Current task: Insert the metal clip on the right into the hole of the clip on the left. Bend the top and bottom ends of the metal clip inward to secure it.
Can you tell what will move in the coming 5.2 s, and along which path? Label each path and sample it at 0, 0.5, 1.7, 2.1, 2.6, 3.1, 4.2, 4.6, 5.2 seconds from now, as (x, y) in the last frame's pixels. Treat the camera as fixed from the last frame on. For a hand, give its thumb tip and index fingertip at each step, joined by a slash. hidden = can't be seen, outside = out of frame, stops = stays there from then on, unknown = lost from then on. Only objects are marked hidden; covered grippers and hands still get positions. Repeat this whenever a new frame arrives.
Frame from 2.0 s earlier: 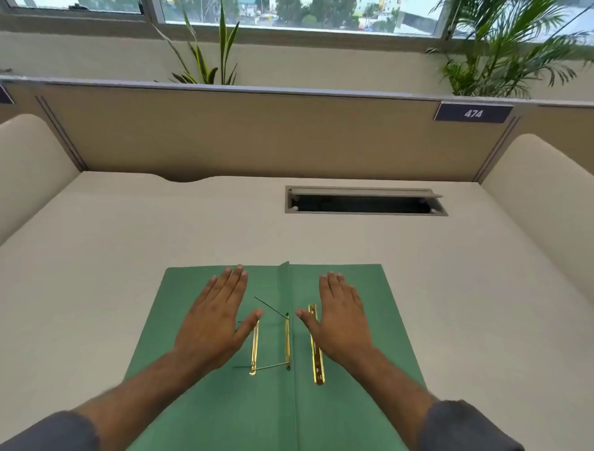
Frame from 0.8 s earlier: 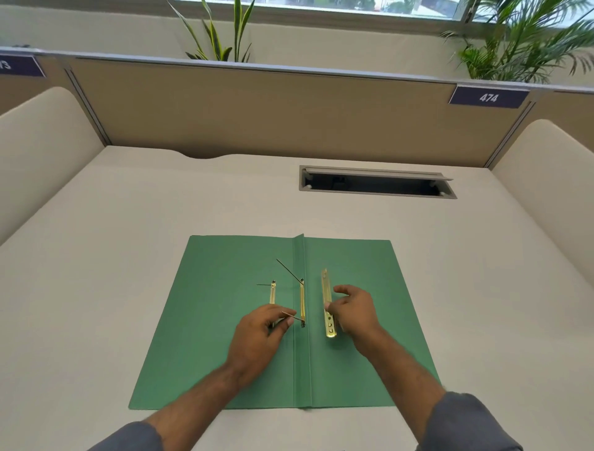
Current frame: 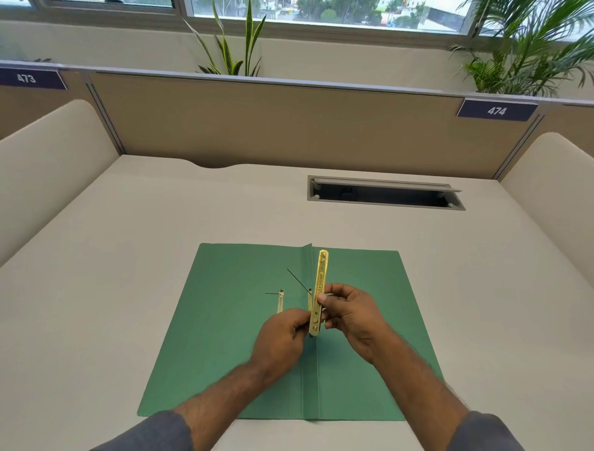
gold metal clip bar with holes: (319, 293) (319, 300) (291, 305) (295, 310) (305, 310) stops
left hand: (309, 320)/(321, 321) (303, 323)/(320, 310) (283, 303)/(288, 301) (287, 306)/(292, 303) (306, 318)/(299, 276) (316, 321)/(317, 293) (313, 321)/(309, 286) (312, 319)/(306, 284) (314, 323)/(306, 286)
right hand: (319, 300)/(319, 296) (317, 307)/(321, 302) (294, 287)/(289, 284) (296, 289)/(290, 285) (312, 303)/(312, 292) (313, 317)/(312, 301) (317, 335)/(312, 299) (325, 336)/(320, 333) (326, 343)/(316, 339)

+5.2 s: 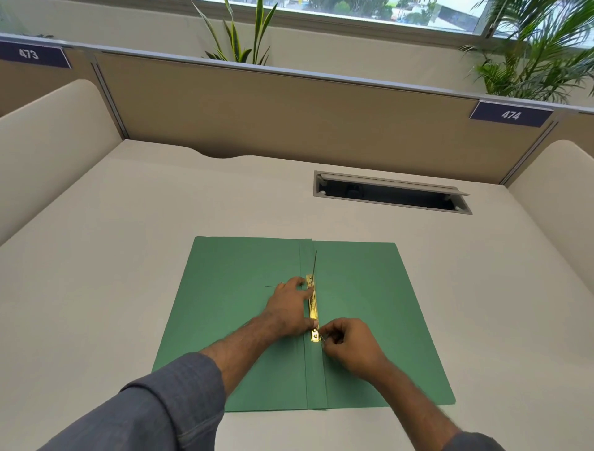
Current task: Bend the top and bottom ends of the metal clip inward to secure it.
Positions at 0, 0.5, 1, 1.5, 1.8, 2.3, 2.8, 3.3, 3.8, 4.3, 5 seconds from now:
gold metal clip bar with holes: (313, 309) (313, 309) (314, 309) (314, 309) (313, 309) (313, 309) (313, 308) (314, 308) (315, 309) (314, 308) (319, 293)
left hand: (318, 322)/(310, 283) (316, 327)/(310, 285) (314, 329)/(311, 287) (315, 329)/(311, 286) (314, 324)/(312, 286) (311, 322)/(312, 292) (312, 321)/(313, 286) (309, 321)/(312, 282) (311, 323)/(311, 287) (312, 321)/(314, 282) (312, 300)/(313, 274)
right hand: (329, 342)/(319, 337) (324, 350)/(313, 341) (317, 350)/(310, 352) (321, 352)/(313, 352) (319, 356)/(323, 355) (319, 279)/(322, 274) (315, 270)/(317, 270) (313, 272)/(315, 272) (310, 273)/(307, 273) (320, 277)/(323, 278) (322, 327)/(330, 306)

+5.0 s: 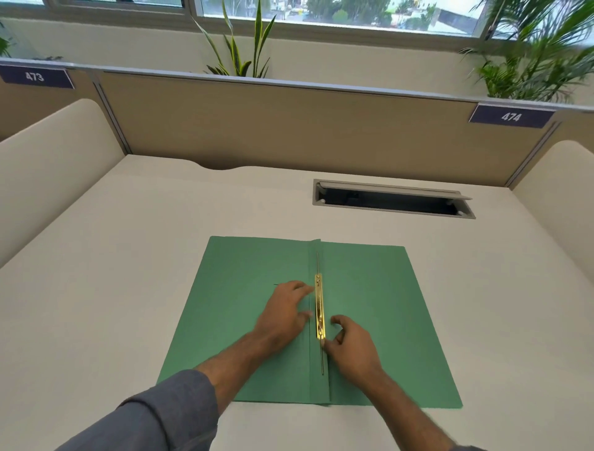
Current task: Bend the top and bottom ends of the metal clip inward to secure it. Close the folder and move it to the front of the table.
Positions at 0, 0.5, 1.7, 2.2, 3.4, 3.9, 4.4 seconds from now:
green paper folder: (310, 318) (311, 318) (359, 314) (365, 314) (331, 294) (293, 230) (274, 203)
left hand: (312, 311)/(312, 284) (219, 318)/(191, 310) (337, 292)/(346, 286) (295, 320)/(289, 318) (279, 325)/(275, 300) (246, 274)/(250, 233) (230, 246)/(232, 217)
right hand: (322, 340)/(329, 317) (317, 338)/(322, 323) (390, 241)/(378, 245) (419, 326)/(420, 299) (373, 314)/(393, 315) (342, 277)/(338, 257) (330, 247)/(332, 227)

